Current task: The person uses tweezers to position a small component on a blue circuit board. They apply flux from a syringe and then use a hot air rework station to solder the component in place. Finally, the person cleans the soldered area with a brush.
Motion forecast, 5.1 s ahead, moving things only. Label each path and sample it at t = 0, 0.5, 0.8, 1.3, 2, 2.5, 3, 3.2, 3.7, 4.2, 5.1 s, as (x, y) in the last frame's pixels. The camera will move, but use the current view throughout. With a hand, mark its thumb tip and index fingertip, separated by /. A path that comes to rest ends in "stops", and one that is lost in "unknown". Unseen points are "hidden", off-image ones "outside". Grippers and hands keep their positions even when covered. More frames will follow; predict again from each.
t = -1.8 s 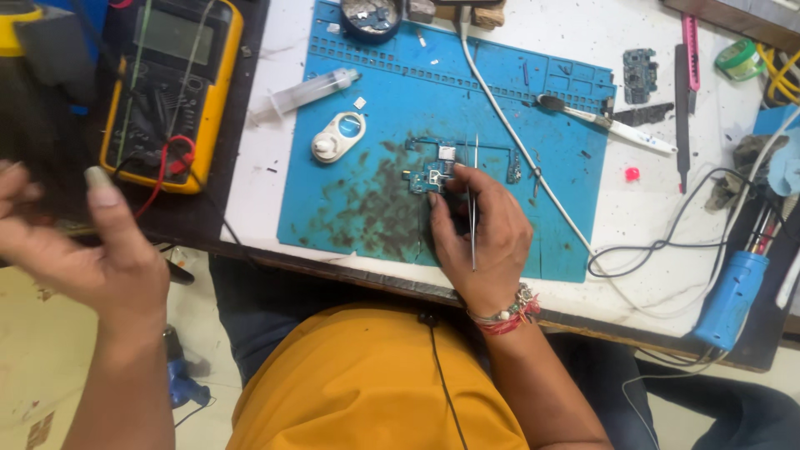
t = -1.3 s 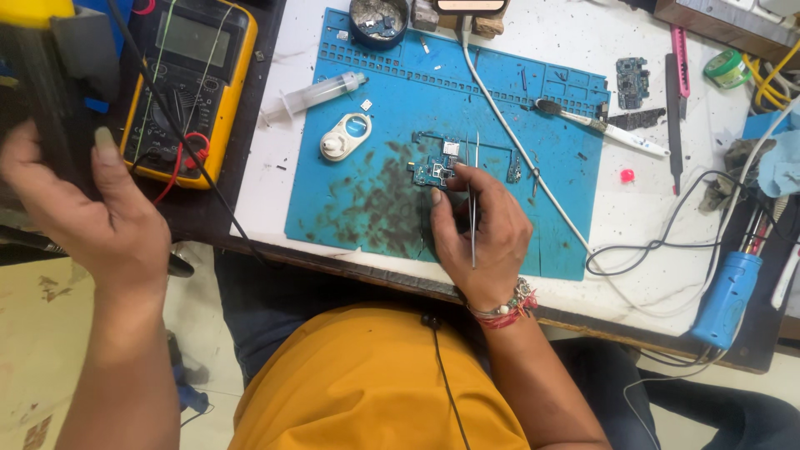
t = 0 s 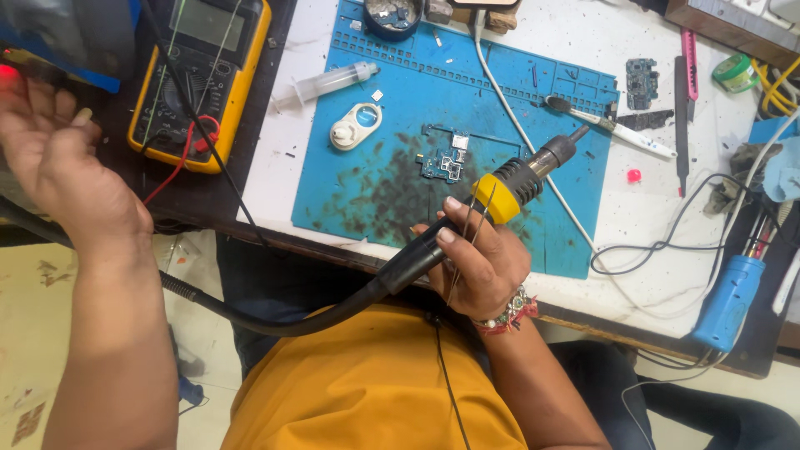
black and yellow hot air gun: (495, 200) (499, 194) (492, 175) (377, 200) (437, 107) (438, 100) (432, 103) (432, 104) (433, 108) (432, 113) (435, 115)
metal tweezers: (468, 244) (473, 237) (508, 243) (563, 251) (517, 223) (517, 222) (510, 220) stops
left hand: (86, 133)/(16, 67) (222, 311)/(240, 295) (397, 332)/(376, 253) (362, 183)/(329, 180) (494, 4)/(464, 49) (480, 4)/(448, 41) (473, 9)/(430, 38) (471, 9)/(427, 44) (474, 6)/(425, 44) (470, 5)/(431, 35) (476, 15)/(432, 43)
right hand: (423, 237)/(446, 233) (422, 228)/(457, 218) (399, 219)/(442, 190) (557, 242)/(570, 213) (488, 202)/(497, 188) (482, 198)/(493, 192) (477, 198)/(489, 192) stops

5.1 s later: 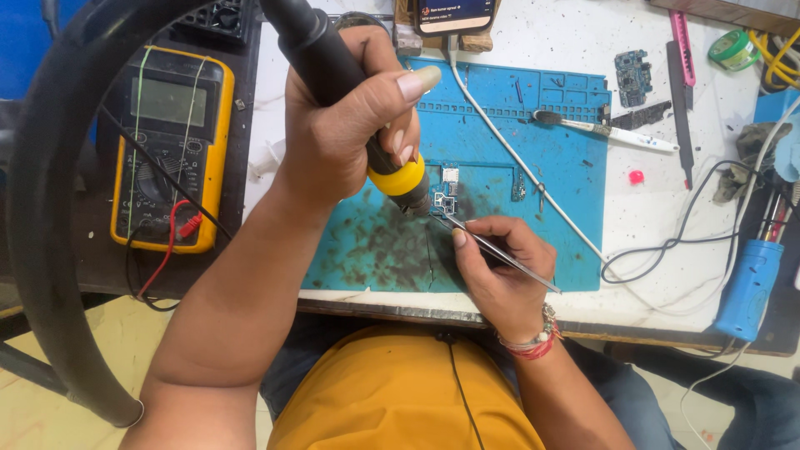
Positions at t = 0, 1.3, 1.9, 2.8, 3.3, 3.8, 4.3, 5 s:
black and yellow hot air gun: (396, 174) (392, 169) (396, 174) (389, 174) (395, 178) (392, 174) (388, 172) (377, 161)
left hand: (416, 78)/(377, 110) (413, 71)/(380, 110) (414, 77)/(383, 115) (411, 77)/(380, 116) (415, 83)/(381, 120) (412, 77)/(381, 112) (407, 76)/(380, 113) (385, 71)/(361, 110)

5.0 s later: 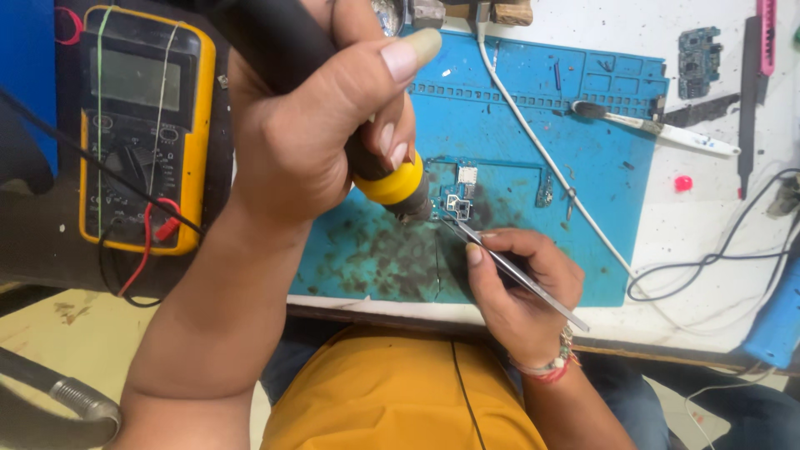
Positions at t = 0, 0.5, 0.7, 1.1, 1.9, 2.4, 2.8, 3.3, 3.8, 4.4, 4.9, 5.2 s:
black and yellow hot air gun: (389, 180) (388, 164) stops
left hand: (406, 50)/(368, 106) (403, 64)/(370, 111) (405, 62)/(372, 113) (407, 60)/(373, 117) (410, 63)/(378, 116) stops

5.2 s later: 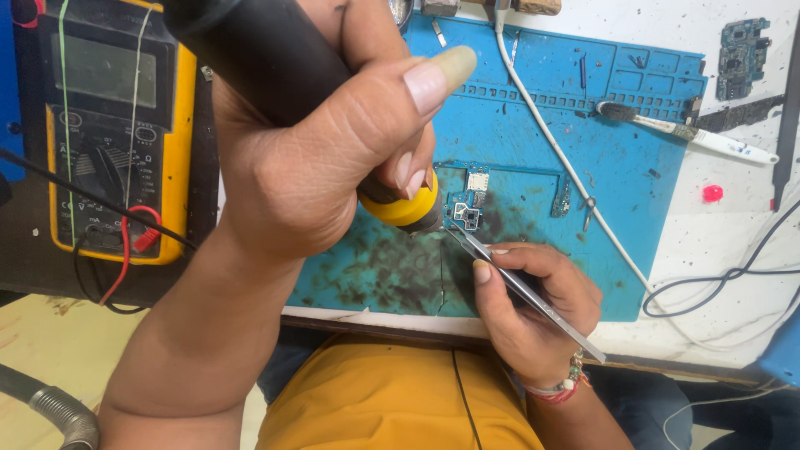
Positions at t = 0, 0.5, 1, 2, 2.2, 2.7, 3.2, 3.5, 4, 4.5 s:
left hand: (429, 72)/(389, 133) (433, 72)/(380, 137) (439, 77)/(386, 135) (446, 76)/(385, 135) (446, 78)/(385, 137) (445, 83)/(384, 140) stops
right hand: (484, 261)/(501, 254) (487, 260)/(503, 251) (489, 257)/(504, 248) (502, 256)/(513, 249) (495, 257)/(509, 250) (489, 259)/(504, 251) stops

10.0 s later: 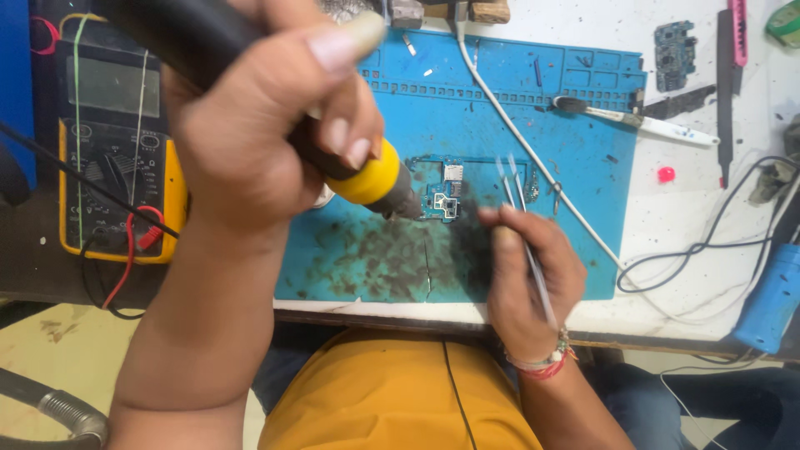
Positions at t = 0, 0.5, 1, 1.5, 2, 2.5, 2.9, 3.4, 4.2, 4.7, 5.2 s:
black and yellow hot air gun: (365, 172) (320, 147) (310, 134) (310, 127) (325, 143) (360, 187) (373, 189) stops
metal tweezers: (529, 243) (533, 207) (479, 292) (493, 223) (492, 243) (541, 254) (513, 251) (508, 259) stops
blue circuit board with long thin arm: (446, 191) (444, 210) (427, 223) (427, 237) (420, 231) (404, 234) stops
left hand: (324, 44)/(319, 104) (167, 4)/(195, 78) outside/(183, 64) outside/(166, 66) (200, 7)/(231, 60) (332, 57)/(321, 122) (369, 73)/(339, 128) (375, 71)/(341, 131) (380, 79)/(349, 132) stops
right hand: (505, 230)/(507, 205) (498, 200)/(516, 178) (453, 287)/(460, 273) (441, 246)/(479, 188) (432, 248)/(475, 217) (505, 233)/(511, 206) (487, 233)/(489, 208) (481, 235)/(490, 226) stops

